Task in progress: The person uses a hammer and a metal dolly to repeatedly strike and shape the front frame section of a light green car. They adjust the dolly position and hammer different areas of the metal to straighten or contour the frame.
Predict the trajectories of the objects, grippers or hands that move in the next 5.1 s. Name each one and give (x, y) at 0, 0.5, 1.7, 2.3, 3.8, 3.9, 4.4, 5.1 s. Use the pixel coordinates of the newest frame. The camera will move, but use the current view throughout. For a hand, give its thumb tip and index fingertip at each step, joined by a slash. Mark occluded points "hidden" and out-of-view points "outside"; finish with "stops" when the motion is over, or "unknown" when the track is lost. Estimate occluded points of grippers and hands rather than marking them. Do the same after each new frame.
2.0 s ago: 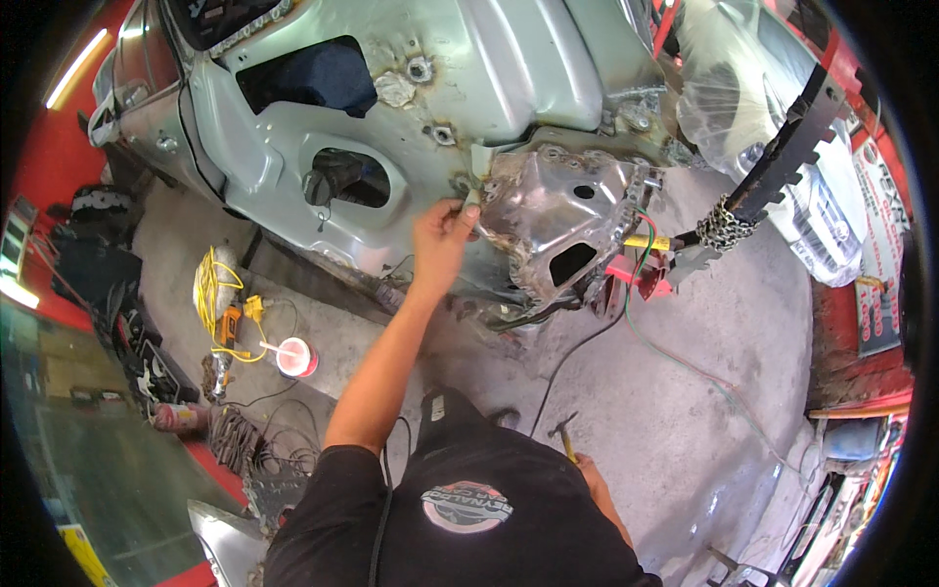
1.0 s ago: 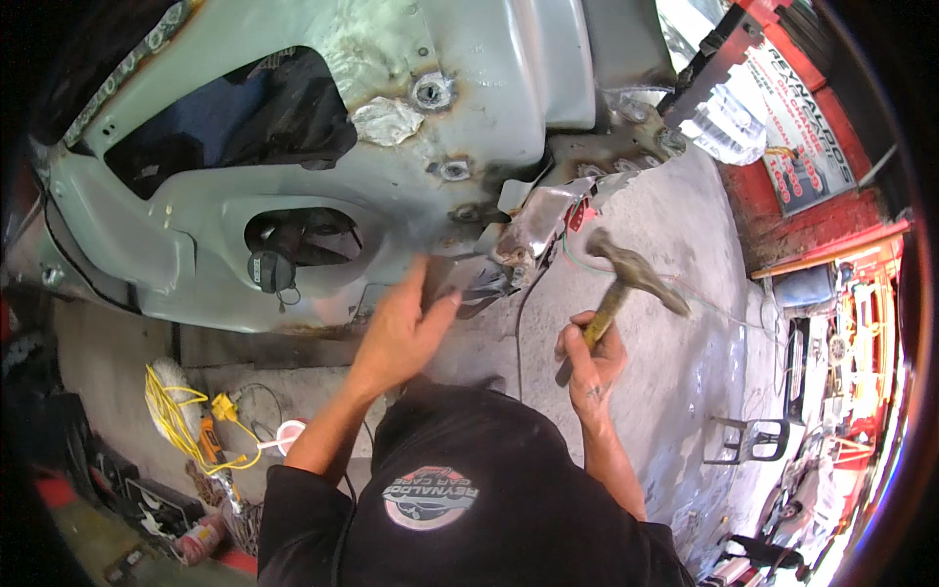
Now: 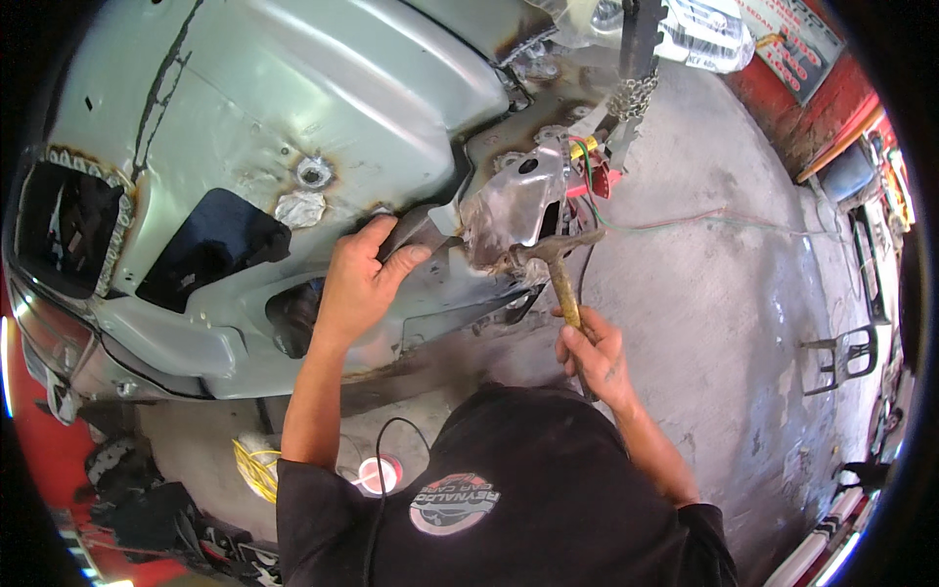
yellow-handled hammer: (565, 289) (553, 290) (566, 301) (582, 362) (694, 329) (704, 300) (704, 231) (672, 196)
metal dolly block: (415, 232) (417, 216) (409, 255) (457, 399) hidden hidden hidden hidden
long curved steel pry bar: hidden hidden hidden hidden (513, 120) (513, 120) (515, 113) (518, 101)
left hand: (429, 247)/(409, 239) (430, 231)/(417, 222) (410, 265)/(401, 244) (453, 400)/(456, 403) (587, 297)/(582, 301) (611, 261)/(605, 262) (543, 117)/(518, 125) (555, 76)/(550, 78)
right hand: (565, 328)/(557, 315) (557, 330)/(542, 319) (563, 337)/(558, 326) (598, 376)/(598, 367) (694, 345)/(693, 346) (703, 318)/(702, 317) (707, 247)/(705, 247) (676, 207)/(672, 208)

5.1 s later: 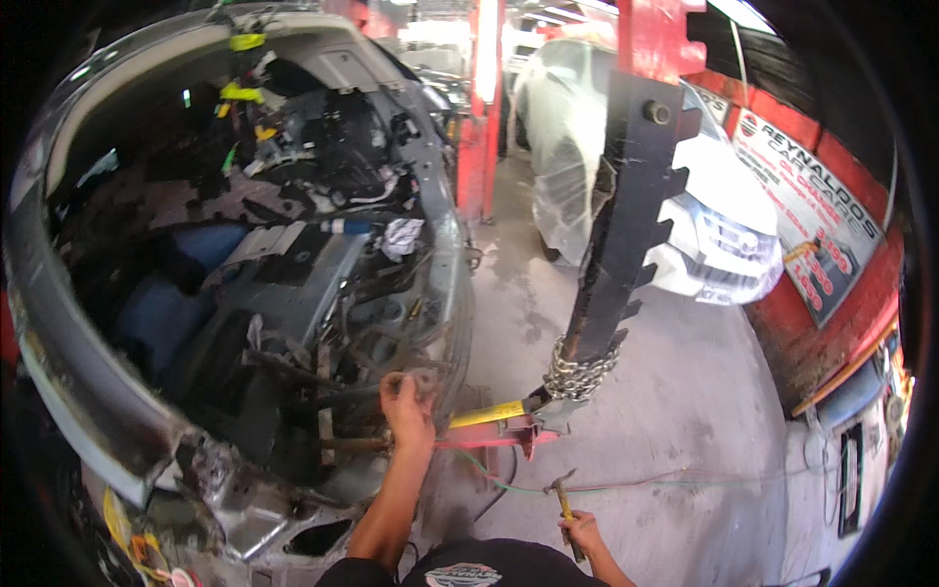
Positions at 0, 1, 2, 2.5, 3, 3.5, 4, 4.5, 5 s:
yellow-handled hammer: (565, 508) (487, 538) outside outside outside outside outside (203, 566) outside
long curved steel pry bar: (359, 393) (443, 545) (218, 576) (153, 505) (143, 469) (149, 447) (152, 437) (153, 425) (155, 429)
left hand: (411, 378)/(406, 378) outside outside (134, 570)/(127, 559) (103, 496)/(98, 482) (111, 466)/(99, 451) (115, 449)/(100, 433) stops
right hand: (560, 523)/(560, 519) (470, 552)/(467, 535) outside outside outside outside outside outside/(223, 571) outside

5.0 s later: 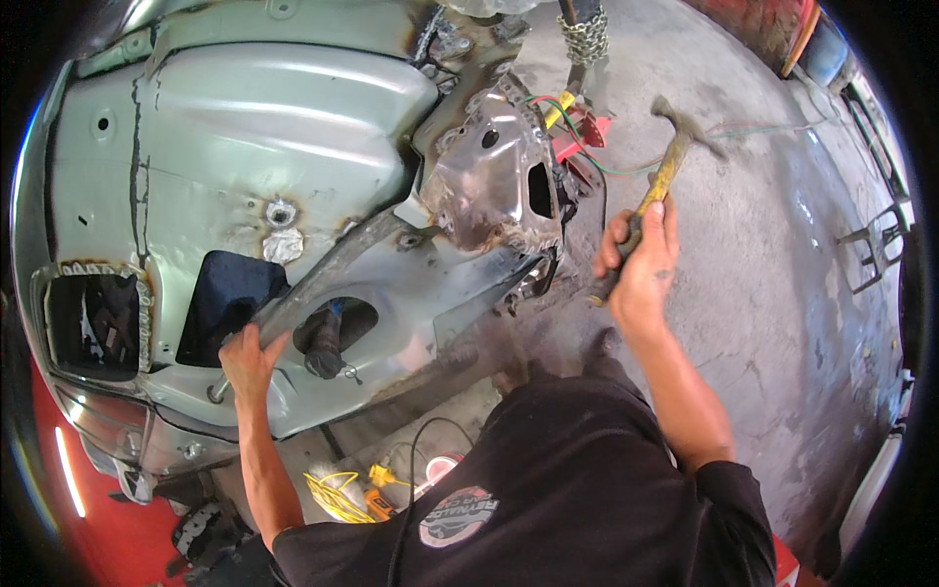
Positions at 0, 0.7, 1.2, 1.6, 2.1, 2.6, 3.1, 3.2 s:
yellow-handled hammer: (660, 179) (547, 209) (662, 185) (506, 211) (504, 209) (647, 187) (645, 184) (674, 177)
right hand: (612, 213)/(600, 187) (592, 219)/(574, 206) (648, 210)/(620, 196) (526, 241)/(514, 227) (514, 239)/(505, 233) (655, 210)/(623, 210) (646, 212)/(613, 210) (675, 197)/(640, 195)

